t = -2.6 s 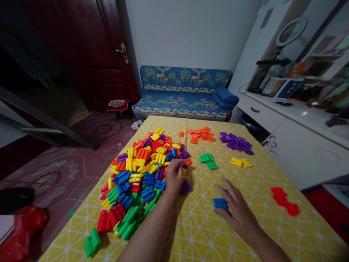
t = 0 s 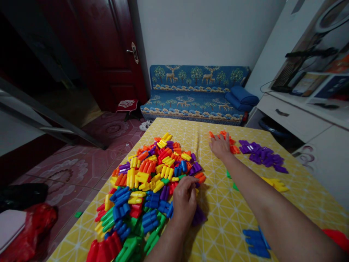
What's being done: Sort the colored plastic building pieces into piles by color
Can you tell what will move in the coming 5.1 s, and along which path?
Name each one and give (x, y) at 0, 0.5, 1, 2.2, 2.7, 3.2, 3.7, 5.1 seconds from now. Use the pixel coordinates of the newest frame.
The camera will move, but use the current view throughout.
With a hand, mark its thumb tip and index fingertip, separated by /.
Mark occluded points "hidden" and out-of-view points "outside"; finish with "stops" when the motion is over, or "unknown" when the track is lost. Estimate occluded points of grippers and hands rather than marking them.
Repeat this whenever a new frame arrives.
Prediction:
yellow building piece: (186, 156) (186, 156) (186, 160) (266, 184) (286, 192) stops
orange building piece: (200, 178) (200, 178) (200, 178) (200, 178) (200, 178) (198, 179) (205, 192) (223, 153)
left hand: (192, 188)/(200, 182) (192, 186)/(200, 182) (189, 187)/(196, 185) (190, 187)/(198, 185) (189, 187)/(198, 184) (185, 183)/(190, 176) (188, 187)/(195, 182) (188, 186)/(195, 183)
right hand: (210, 142)/(211, 140) (184, 155)/(185, 151) (188, 164)/(186, 162) (265, 184)/(261, 175) (246, 182)/(243, 175) (203, 186)/(194, 172) (210, 187)/(205, 183) (223, 159)/(222, 155)

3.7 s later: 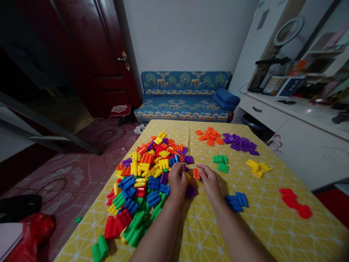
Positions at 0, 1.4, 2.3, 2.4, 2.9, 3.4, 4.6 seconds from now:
orange building piece: (196, 174) (209, 144) stops
purple building piece: (189, 159) (189, 159) (217, 151) (227, 149) (230, 150) stops
purple building piece: (185, 150) (185, 150) (185, 150) (185, 150) (185, 150) (187, 152) (187, 164)
right hand: (199, 169)/(196, 167) (209, 148)/(208, 145) (218, 148)/(215, 150) (229, 145)/(227, 146) (203, 154)/(198, 147) (189, 154)/(186, 152) (186, 167)/(184, 165)

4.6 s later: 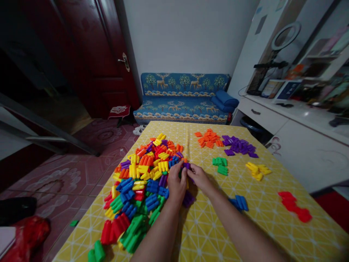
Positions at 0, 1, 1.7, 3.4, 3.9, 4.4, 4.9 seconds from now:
purple building piece: (188, 199) (188, 199) (188, 199) (223, 166) (229, 150) stops
left hand: (184, 169)/(185, 162) (183, 170)/(187, 166) (182, 170)/(187, 167) (181, 169)/(185, 166) (181, 169)/(186, 166) (179, 168)/(182, 163) (174, 168)/(172, 159)
right hand: (185, 169)/(183, 167) (262, 125)/(257, 127) (205, 155)/(205, 154) (220, 160)/(220, 161) (226, 152)/(225, 149) (189, 160)/(185, 153) (176, 163)/(178, 158)

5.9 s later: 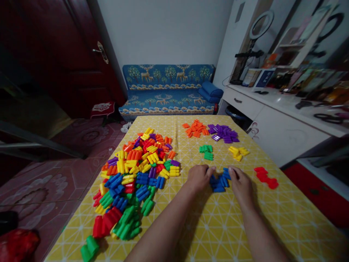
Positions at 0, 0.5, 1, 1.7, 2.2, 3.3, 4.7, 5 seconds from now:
blue building pieces: (220, 177) (217, 176) (213, 176) stops
yellow building piece: (174, 172) (174, 172) (175, 171) (201, 170) (234, 162) (234, 158) stops
left hand: (213, 168)/(209, 173) (215, 181)/(215, 164) (173, 175)/(178, 166) (178, 174)/(181, 167) (171, 172)/(175, 168) (175, 168)/(177, 164) (178, 169)/(180, 171) (176, 167)/(179, 167)
right hand: (231, 169)/(229, 166) (213, 176)/(212, 167) (187, 182)/(183, 171) (204, 170)/(206, 164) (234, 163)/(235, 167) (187, 181)/(181, 175) unknown

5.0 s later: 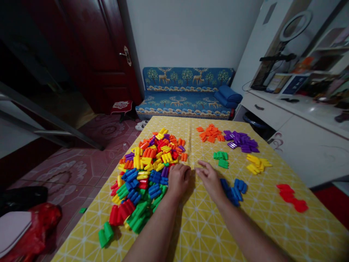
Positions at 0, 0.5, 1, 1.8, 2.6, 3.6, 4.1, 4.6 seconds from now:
orange building piece: (147, 153) (147, 153) (147, 150) (198, 168) hidden (204, 138) stops
orange building piece: (152, 154) (152, 154) (166, 160) (192, 172) (190, 173) (194, 164) (210, 138) hidden
left hand: (190, 170)/(192, 171) (189, 165)/(190, 165) (157, 155)/(158, 147) (194, 162)/(194, 174) (189, 163)/(196, 163) (193, 163)/(187, 157) (195, 166)/(197, 165) (179, 162)/(179, 151)
right hand: (198, 168)/(199, 161) (194, 175)/(191, 168) (192, 175)/(189, 171) (198, 170)/(195, 166) unknown

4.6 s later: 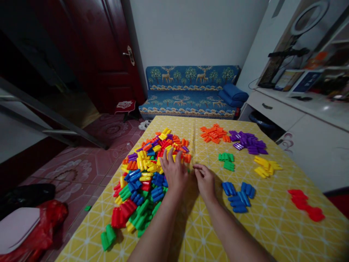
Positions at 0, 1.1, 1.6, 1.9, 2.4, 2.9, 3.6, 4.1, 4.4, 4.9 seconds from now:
yellow building piece: (171, 157) (186, 160) (202, 168) (250, 157) (277, 166) (284, 177) stops
yellow building piece: (168, 151) (182, 163) (195, 168) (194, 170) (198, 169) (205, 171) (254, 164) stops
bunch of yellow building pieces: hidden (159, 167) (159, 167) (159, 167) (159, 167) (159, 167) (159, 167) (161, 167) (163, 167) (167, 160)
left hand: (182, 164)/(182, 152) (189, 164)/(189, 160) (192, 166)/(199, 171) (200, 170)/(196, 163) (197, 172)/(196, 162) (206, 176)/(198, 162) (195, 168)/(197, 165) (173, 165)/(174, 155) (163, 171)/(163, 158) (167, 164)/(169, 156)
right hand: (196, 169)/(194, 167) (197, 167)/(194, 165) (201, 167)/(199, 164) (254, 158)/(251, 157) (275, 169)/(275, 163) (209, 172)/(206, 165) (205, 169)/(203, 165) (194, 173)/(192, 170) (192, 174)/(189, 173) (191, 174)/(188, 173)

